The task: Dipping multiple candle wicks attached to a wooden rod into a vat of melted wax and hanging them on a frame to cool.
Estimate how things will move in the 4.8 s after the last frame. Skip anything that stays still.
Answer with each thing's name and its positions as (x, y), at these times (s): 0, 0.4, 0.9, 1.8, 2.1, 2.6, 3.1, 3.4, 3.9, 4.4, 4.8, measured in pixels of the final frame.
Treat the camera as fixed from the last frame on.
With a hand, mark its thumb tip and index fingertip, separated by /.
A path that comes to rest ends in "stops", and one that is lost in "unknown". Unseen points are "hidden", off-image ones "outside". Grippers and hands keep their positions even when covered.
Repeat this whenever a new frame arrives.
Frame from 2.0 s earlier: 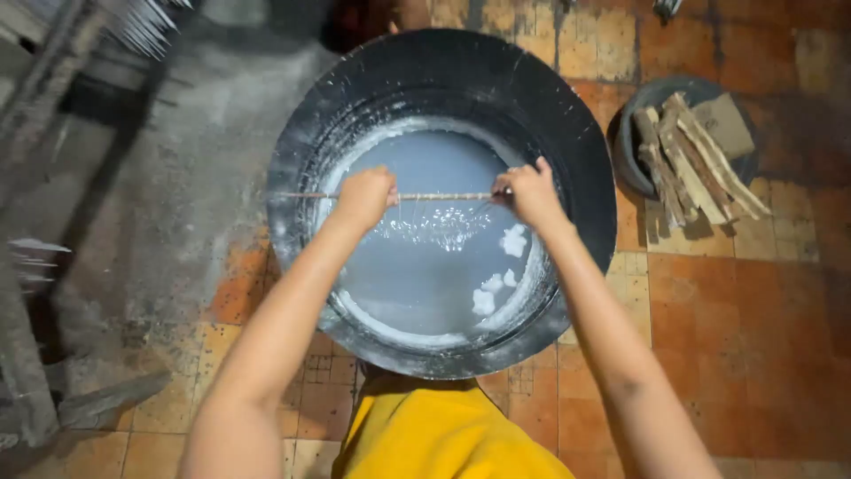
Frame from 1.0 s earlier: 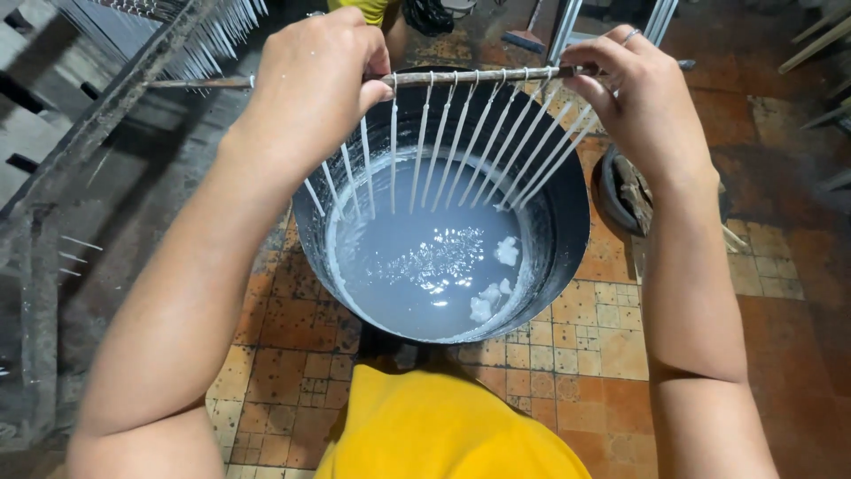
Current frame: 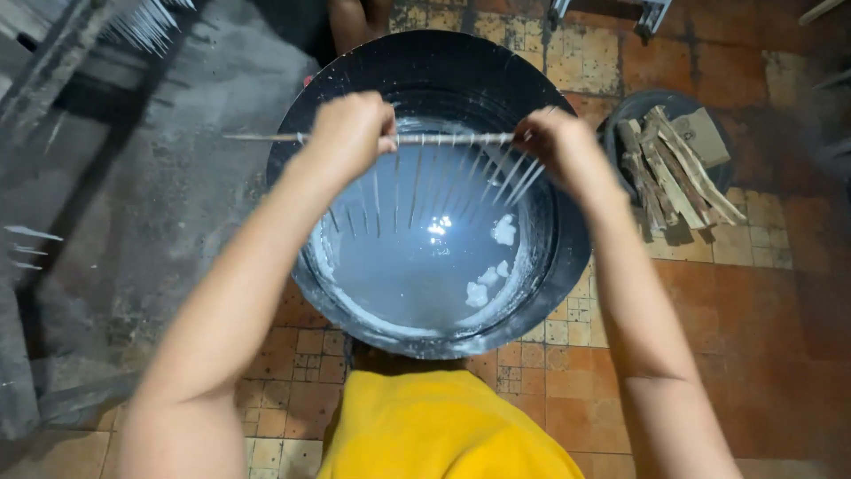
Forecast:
dark wooden rod with wicks: (419, 140) (417, 162) (415, 231) (415, 147) (414, 100) (420, 102) (429, 133) (435, 141) (424, 134) (416, 232) (413, 241)
left hand: (399, 153)/(387, 140) (391, 165)/(389, 158) (392, 225)/(393, 228) (385, 152)/(378, 145) (379, 114)/(367, 103) (377, 116)/(361, 98) (428, 154)/(424, 90) (431, 156)/(428, 130) (394, 142)/(389, 135) (390, 237)/(389, 233) (389, 233)/(390, 239)
right hand: (527, 128)/(515, 136) (480, 163)/(478, 160) (459, 236)/(462, 230) (496, 146)/(500, 143) (533, 113)/(540, 103) (577, 118)/(573, 100) (579, 141)/(570, 130) (578, 149)/(565, 131) (504, 142)/(502, 134) (459, 234)/(462, 228) (457, 245)/(460, 239)

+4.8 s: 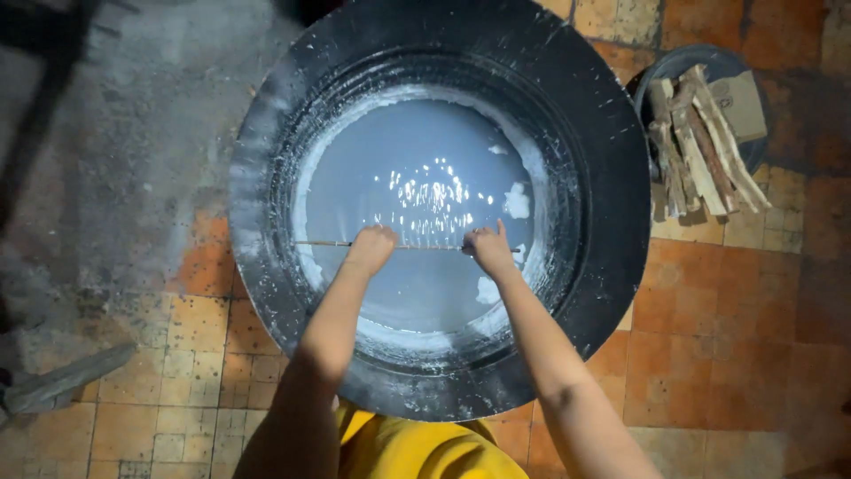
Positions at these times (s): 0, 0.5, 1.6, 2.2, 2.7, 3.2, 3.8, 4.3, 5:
dark wooden rod with wicks: (415, 247) (421, 201) (319, 184) outside outside outside outside outside outside
left hand: (387, 238)/(388, 245) (383, 238)/(377, 233) outside unknown
right hand: (464, 253)/(468, 246) (513, 241)/(523, 230) outside outside outside outside outside outside outside

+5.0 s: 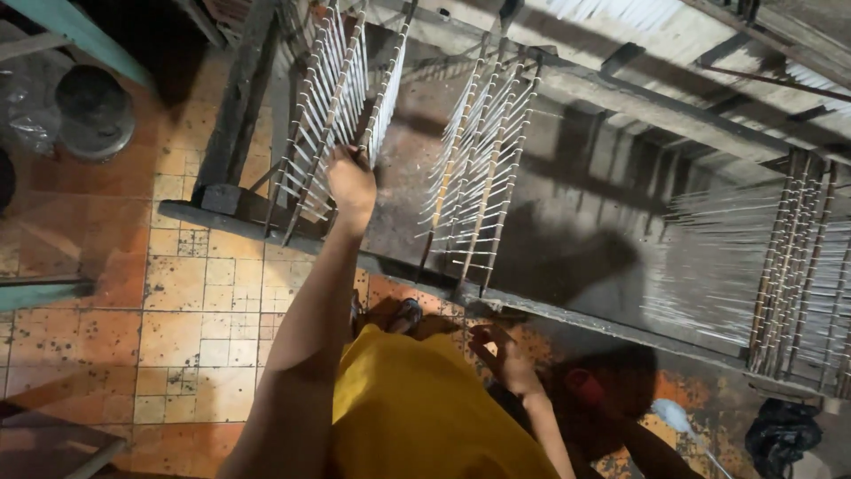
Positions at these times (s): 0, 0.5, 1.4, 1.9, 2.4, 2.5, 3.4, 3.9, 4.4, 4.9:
dark wooden rod with wicks: (375, 120) (364, 128) (360, 138) (360, 138) (360, 138) (360, 138) hidden hidden hidden hidden
light wooden rod with wicks: (456, 146) (456, 146) (457, 153) (451, 130) (469, 92) (480, 102) outside outside outside outside
left hand: (358, 155)/(354, 152) (353, 157)/(347, 159) (451, 199)/(434, 192) (445, 185)/(434, 192) (453, 177)/(447, 187) (443, 206)/(430, 216) outside outside outside outside
right hand: (474, 344)/(470, 331) (452, 342)/(455, 328) (432, 293)/(438, 254) (448, 315)/(455, 284) (455, 391)/(467, 365) (441, 414)/(455, 388) outside outside outside outside

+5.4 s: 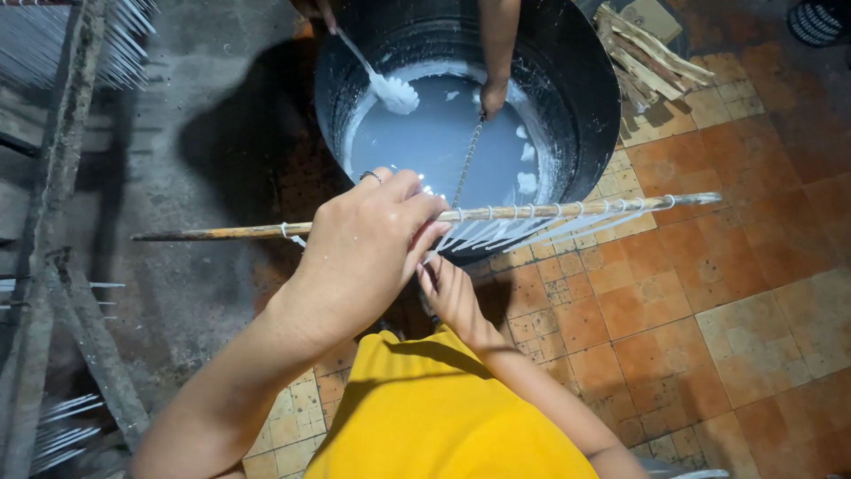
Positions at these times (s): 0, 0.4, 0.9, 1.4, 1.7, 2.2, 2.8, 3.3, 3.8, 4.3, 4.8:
light wooden rod with wicks: (445, 216) (422, 208) (386, 209) (388, 165) (430, 119) (554, 26) (454, 66) (437, 162) (438, 173) (440, 162) (460, 77)
left hand: (439, 226)/(433, 220) (416, 221)/(408, 208) (365, 221)/(365, 212) (407, 194)/(405, 137) (508, 129)/(495, 123) (498, 56)/(491, 38) (421, 83)/(416, 78) (407, 171)/(406, 170) (410, 182)/(409, 181) (412, 172)/(409, 170) (423, 96)/(415, 96)
right hand: (421, 267)/(427, 270) (412, 329)/(438, 314) (505, 234)/(500, 206) (522, 198)/(514, 170) (563, 137)/(555, 113) (676, 9)/outside (512, 57)/(516, 45) (475, 152)/(477, 147) (472, 167)/(475, 161) (474, 154)/(476, 150) (516, 64)/(519, 58)

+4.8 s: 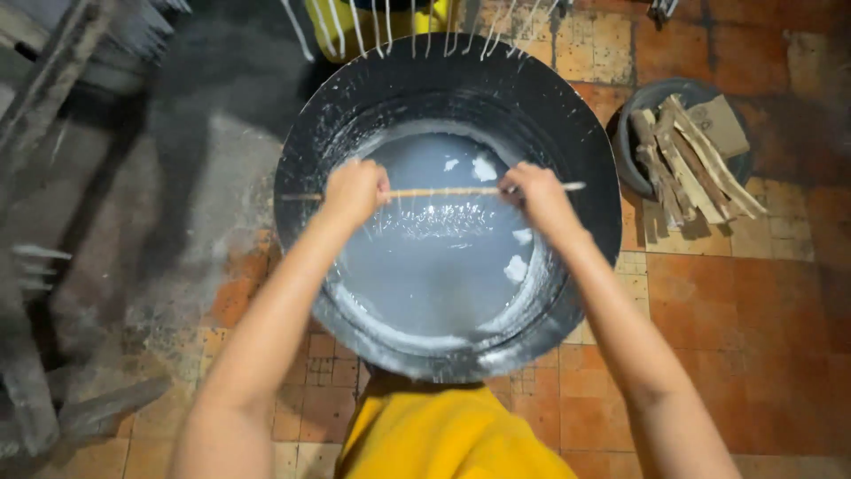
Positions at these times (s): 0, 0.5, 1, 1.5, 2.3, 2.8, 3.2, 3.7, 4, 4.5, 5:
light wooden rod with wicks: (433, 192) (454, 230) (456, 242) (455, 255) (456, 253) (453, 284) (459, 279) (446, 205) (424, 244) (420, 256) (427, 224)
left hand: (389, 196)/(380, 194) (375, 244)/(371, 231) (377, 284)/(366, 244) (390, 282)/(386, 247) (379, 311)/(373, 284) (377, 298)/(381, 276) (384, 285)/(379, 277) (401, 209)/(392, 207) (388, 240)/(384, 240) (385, 247)/(386, 251) (386, 219)/(386, 222)
right hand: (498, 197)/(503, 193) (571, 241)/(575, 230) (584, 275)/(585, 266) (593, 296)/(594, 286) (604, 304)/(615, 293) (582, 308)/(591, 295) (581, 301)/(583, 291) (500, 214)/(507, 209) (470, 248)/(472, 244) (455, 262)/(460, 257) (473, 233)/(479, 228)

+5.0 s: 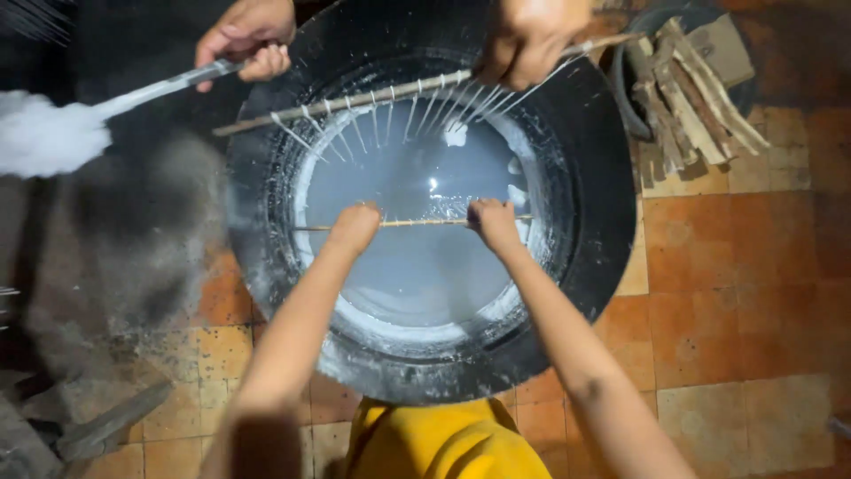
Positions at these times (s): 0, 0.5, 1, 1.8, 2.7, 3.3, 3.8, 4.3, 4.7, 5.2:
light wooden rod with wicks: (415, 222) (456, 307) (479, 384) (466, 416) (437, 256) (410, 253) (411, 251) (416, 224) (418, 293) (413, 411)
left hand: (368, 222)/(369, 224) (379, 322)/(362, 312) (462, 395)/(451, 374) (428, 428)/(423, 407) (408, 263)/(403, 256) (392, 252)/(390, 251) (397, 250)/(395, 248) (395, 232)/(387, 229) (393, 319)/(372, 305) (394, 427)/(372, 421)
right hand: (467, 227)/(473, 221) (563, 308)/(567, 302) (634, 403)/(646, 386) (702, 430)/(705, 402) (541, 261)/(542, 252) (465, 252)/(467, 248) (464, 248)/(467, 244) (495, 218)/(500, 211) (589, 290)/(598, 276) (621, 419)/(627, 388)

